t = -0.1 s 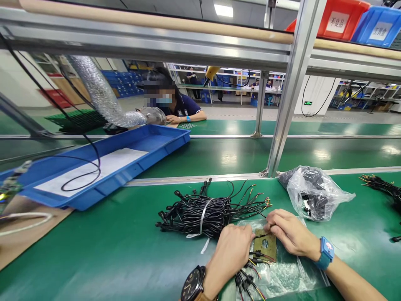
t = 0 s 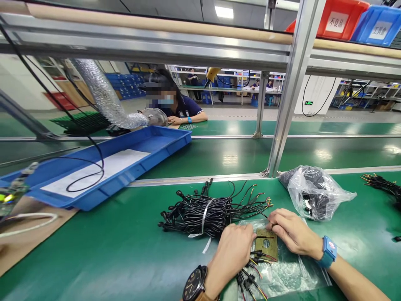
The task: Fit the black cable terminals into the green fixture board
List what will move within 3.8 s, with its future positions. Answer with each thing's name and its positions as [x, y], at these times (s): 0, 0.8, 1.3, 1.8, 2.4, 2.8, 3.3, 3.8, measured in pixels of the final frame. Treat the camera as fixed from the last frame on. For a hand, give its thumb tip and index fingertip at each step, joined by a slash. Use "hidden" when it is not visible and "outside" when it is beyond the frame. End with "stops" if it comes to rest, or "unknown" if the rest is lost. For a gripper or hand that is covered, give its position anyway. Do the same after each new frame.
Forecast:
black cable with stripped wire ends: [259, 237] [259, 235] [259, 235] [261, 232] [262, 238] [259, 252] [265, 236] [264, 235]
small black connector cap: hidden hidden hidden [278, 212] [270, 228] [270, 231] [270, 236] [268, 236]
bunch of black cables with fitted connectors: [248, 276] [250, 274] [249, 274] [250, 273] [251, 276] [256, 280] [252, 280] [252, 278]
left hand: [251, 234]/[251, 242] [249, 236]/[252, 242] [249, 236]/[252, 242] [253, 233]/[255, 236] [259, 238]/[264, 240] [267, 255]/[266, 251] [262, 238]/[264, 244] [262, 236]/[263, 246]
right hand: [275, 228]/[271, 233] [275, 232]/[270, 236] [270, 233]/[269, 238] [277, 217]/[273, 216] [273, 232]/[269, 229] [272, 234]/[270, 231] [270, 240]/[268, 238] [271, 239]/[267, 238]

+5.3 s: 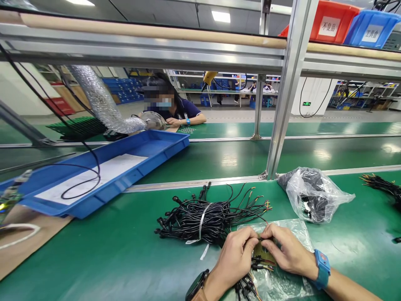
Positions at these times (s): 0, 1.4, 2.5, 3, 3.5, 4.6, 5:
black cable with stripped wire ends: [258, 238] [258, 239] [257, 237] [258, 239] [254, 256] hidden hidden
small black connector cap: [261, 239] [260, 239] [260, 237] [261, 239] [260, 255] hidden hidden
bunch of black cables with fitted connectors: [247, 282] [248, 280] [246, 278] [246, 279] [249, 275] [251, 268] [250, 273]
right hand: [264, 243]/[262, 245] [261, 243]/[259, 243] [259, 241]/[257, 242] [260, 243]/[258, 245] [302, 200]/[304, 207] [285, 211]/[276, 208] [272, 232]/[266, 233]

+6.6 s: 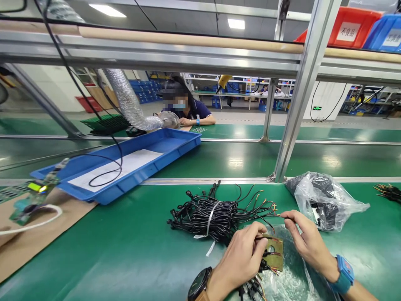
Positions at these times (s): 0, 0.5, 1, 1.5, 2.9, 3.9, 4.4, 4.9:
black cable with stripped wire ends: [264, 237] [270, 243] [269, 240] [269, 240] [267, 239] [262, 238] [264, 240] [265, 237]
small black connector cap: [282, 217] [275, 233] [273, 239] [273, 240] [270, 240] [265, 240] [267, 241] [268, 238]
bunch of black cables with fitted connectors: [254, 283] [260, 275] [259, 279] [258, 281] [255, 278] stops
left hand: [263, 240]/[266, 240] [268, 242]/[270, 251] [266, 238]/[269, 249] [266, 240]/[266, 251] [262, 237]/[263, 247] [258, 237]/[257, 249] [258, 237]/[257, 247] [259, 236]/[260, 244]
right hand: [286, 221]/[281, 219] [275, 235]/[271, 233] [273, 241]/[268, 238] [273, 244]/[269, 242] [270, 244]/[266, 242] [265, 245]/[263, 248] [267, 244]/[266, 246] [266, 241]/[265, 241]

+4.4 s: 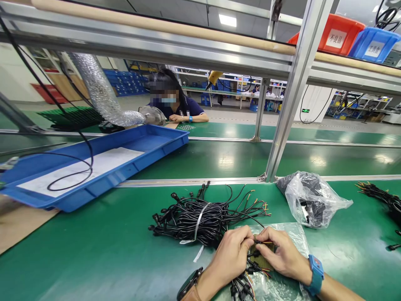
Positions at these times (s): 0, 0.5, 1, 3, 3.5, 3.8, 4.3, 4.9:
black cable with stripped wire ends: hidden hidden hidden hidden [258, 223] [256, 221] [258, 236] [257, 242]
bunch of black cables with fitted connectors: [244, 282] [244, 281] [245, 280] hidden [244, 274] [244, 274] [250, 272] [246, 276]
right hand: [258, 245]/[257, 247] [257, 242]/[256, 243] [255, 244]/[253, 246] [300, 207]/[298, 203] [301, 207]/[300, 206] [299, 206]/[299, 211] [301, 207]/[301, 208] [278, 229]/[273, 231]

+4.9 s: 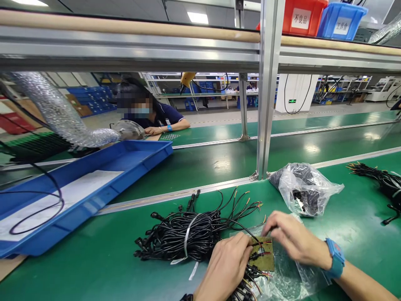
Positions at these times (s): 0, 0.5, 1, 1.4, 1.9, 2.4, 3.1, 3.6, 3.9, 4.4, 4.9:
small black connector cap: hidden hidden hidden hidden hidden hidden [260, 227] [264, 237] [261, 235] [260, 237] [260, 240]
bunch of black cables with fitted connectors: [247, 281] [247, 282] [245, 285] [246, 285] [248, 284] [248, 286] [257, 277] [255, 280] [254, 282] [251, 285] [252, 288]
left hand: [247, 246]/[248, 254] [246, 245]/[248, 255] [244, 248]/[247, 255] [242, 246]/[245, 257] [239, 249]/[245, 257] [243, 248]/[244, 257] [255, 248]/[260, 251] [252, 248]/[258, 246] [251, 243]/[256, 252] [251, 243]/[254, 256] [250, 244]/[253, 258]
right hand: [271, 229]/[267, 231] [269, 230]/[268, 237] [266, 239]/[266, 246] [266, 241]/[263, 246] [266, 242]/[265, 250] [265, 244]/[261, 249] [264, 228]/[258, 225] [262, 238]/[258, 237] [260, 237]/[256, 234] [259, 241]/[256, 236] [258, 244]/[256, 243]

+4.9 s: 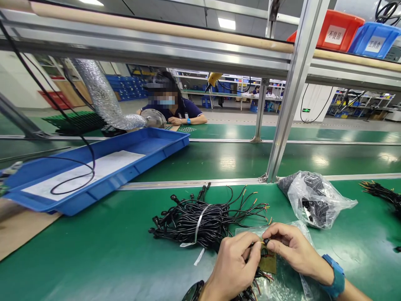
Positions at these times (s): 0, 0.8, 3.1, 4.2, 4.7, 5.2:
small black connector cap: [267, 241] [265, 242] [259, 247] stops
bunch of black cables with fitted connectors: [254, 286] [254, 286] [247, 288] [245, 288] [247, 285] [246, 283]
left hand: [257, 242]/[258, 256] [258, 243]/[261, 255] [254, 250]/[256, 254] [250, 245]/[251, 254] stops
right hand: [265, 244]/[262, 243] [264, 243]/[262, 241] [258, 256]/[257, 254] [256, 250]/[254, 252] [258, 248]/[255, 247] [256, 249]/[253, 249]

